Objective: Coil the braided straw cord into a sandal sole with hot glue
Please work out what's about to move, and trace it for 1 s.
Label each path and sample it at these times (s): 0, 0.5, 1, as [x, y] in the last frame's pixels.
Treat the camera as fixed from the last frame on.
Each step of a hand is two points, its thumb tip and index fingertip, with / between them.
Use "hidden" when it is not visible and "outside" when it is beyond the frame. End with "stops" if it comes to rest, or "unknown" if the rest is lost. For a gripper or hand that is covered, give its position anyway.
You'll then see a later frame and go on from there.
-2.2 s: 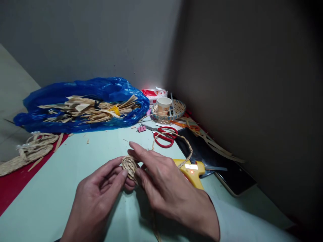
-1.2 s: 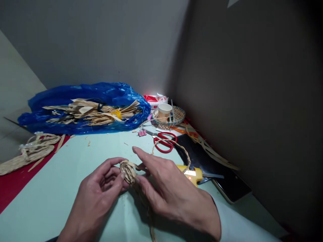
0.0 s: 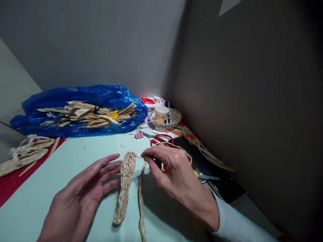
coiled braided straw sandal sole with trailing cord: [125, 187] [142, 187] [145, 188]
left hand: [103, 163]/[114, 156] [103, 160]/[103, 164] [119, 162]/[115, 173]

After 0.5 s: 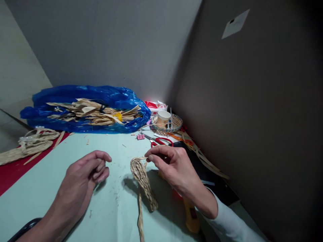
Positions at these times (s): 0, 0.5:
left hand: [108, 155]/[108, 159] [123, 158]/[119, 168]

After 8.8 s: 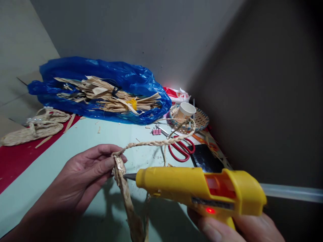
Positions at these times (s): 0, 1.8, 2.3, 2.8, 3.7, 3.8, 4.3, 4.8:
coiled braided straw sandal sole with trailing cord: [126, 196] [128, 194] [128, 201] [125, 179] [138, 202] [139, 203] [141, 201] [138, 195]
left hand: [128, 156]/[118, 151] [120, 154]/[112, 146] [123, 157]/[118, 152] [116, 149]/[112, 141] [126, 166]/[127, 160] [129, 169]/[129, 163] [130, 172]/[133, 166] [129, 166]/[122, 163]

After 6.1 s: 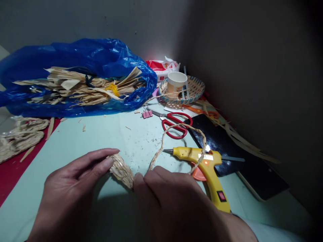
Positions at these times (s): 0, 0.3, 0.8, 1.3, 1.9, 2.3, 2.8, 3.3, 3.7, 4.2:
coiled braided straw sandal sole with trailing cord: [129, 178] [129, 174] [133, 170] [133, 182] [134, 181] [135, 180] [131, 172] [132, 148] [121, 157] [111, 160]
left hand: [114, 155]/[112, 153] [116, 154]/[115, 150] [98, 146]/[110, 143] [125, 183]/[133, 166] [132, 181]/[140, 173] [142, 175]/[146, 163] [119, 172]/[134, 163] [103, 149]/[101, 133] [134, 152]/[122, 134] unknown
right hand: [141, 193]/[134, 200] [142, 190]/[136, 188] [143, 183]/[144, 183] [140, 195]/[144, 194] [146, 186]/[147, 195] [147, 185]/[148, 191] [145, 189]/[149, 186] [148, 167]/[140, 160] [146, 183]/[133, 161] [150, 188]/[125, 165]

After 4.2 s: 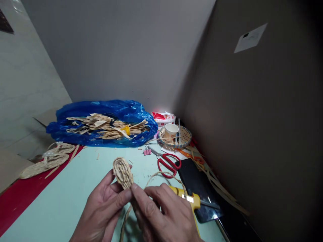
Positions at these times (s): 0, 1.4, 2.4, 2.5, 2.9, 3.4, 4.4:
coiled braided straw sandal sole with trailing cord: [126, 181] [137, 194] [138, 192] [138, 189] [137, 182] [141, 186] [139, 195]
right hand: [141, 204]/[133, 183] [155, 188]/[148, 177] [149, 191]/[144, 168] [151, 191]/[148, 164] [139, 202]/[138, 177] [145, 192]/[141, 183] [140, 197]/[138, 192]

